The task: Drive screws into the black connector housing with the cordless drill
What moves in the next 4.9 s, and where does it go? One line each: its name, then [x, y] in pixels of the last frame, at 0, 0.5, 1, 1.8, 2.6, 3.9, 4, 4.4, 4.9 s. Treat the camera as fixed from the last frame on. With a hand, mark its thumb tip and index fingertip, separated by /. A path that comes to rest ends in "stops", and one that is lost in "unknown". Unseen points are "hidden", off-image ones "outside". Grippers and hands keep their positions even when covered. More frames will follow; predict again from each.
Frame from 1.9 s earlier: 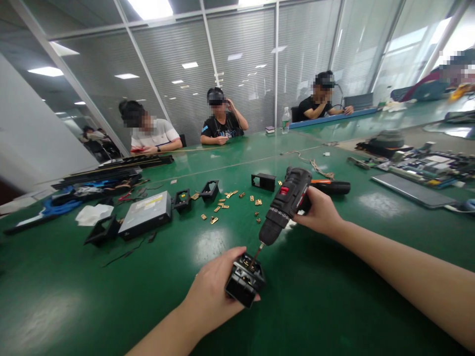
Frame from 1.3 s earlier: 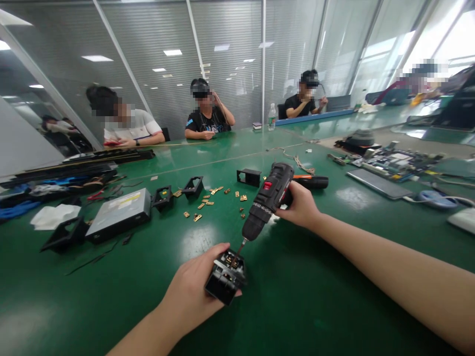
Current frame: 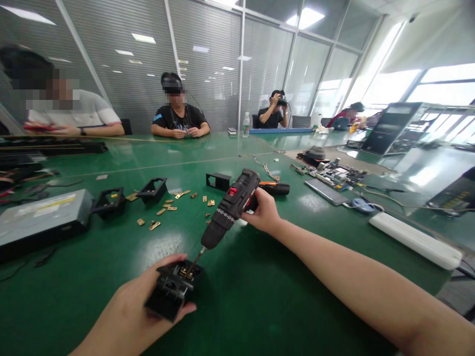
black cordless drill with red switch: [231, 208] [236, 211] [236, 209] [238, 208] [239, 210] stops
black connector housing with brass contacts: [174, 289] [175, 296] [173, 293] [179, 300] [182, 304] [181, 304] [181, 304] [181, 303] [178, 300]
left hand: [184, 302]/[183, 263] [183, 303]/[185, 260] [184, 311]/[182, 262] [192, 320]/[185, 267] [192, 326]/[185, 267] stops

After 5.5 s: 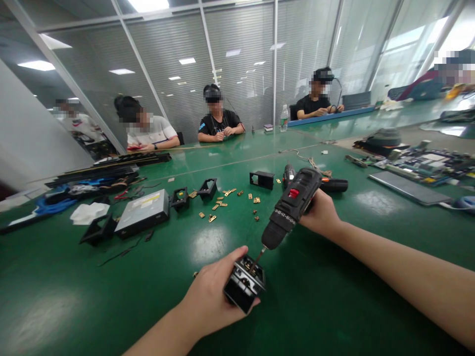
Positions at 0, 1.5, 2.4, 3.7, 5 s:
black connector housing with brass contacts: [245, 283] [236, 267] [237, 267] [238, 267] [234, 266]
left hand: [248, 300]/[247, 251] [243, 280]/[237, 260] [249, 284]/[239, 249] [247, 284]/[239, 250] [235, 275]/[235, 250]

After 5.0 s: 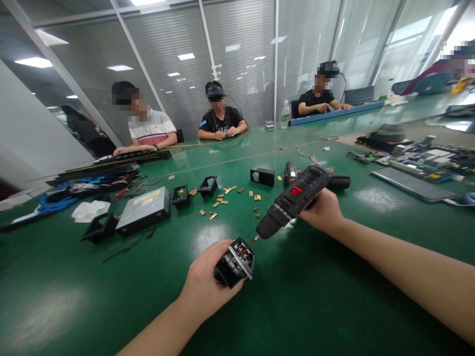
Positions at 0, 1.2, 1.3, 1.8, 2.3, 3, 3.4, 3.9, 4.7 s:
left hand: [235, 272]/[236, 247] [240, 267]/[233, 250] [240, 267]/[233, 250] [238, 267]/[228, 252] [237, 265]/[226, 248] [237, 269]/[230, 252] [238, 269]/[231, 251] stops

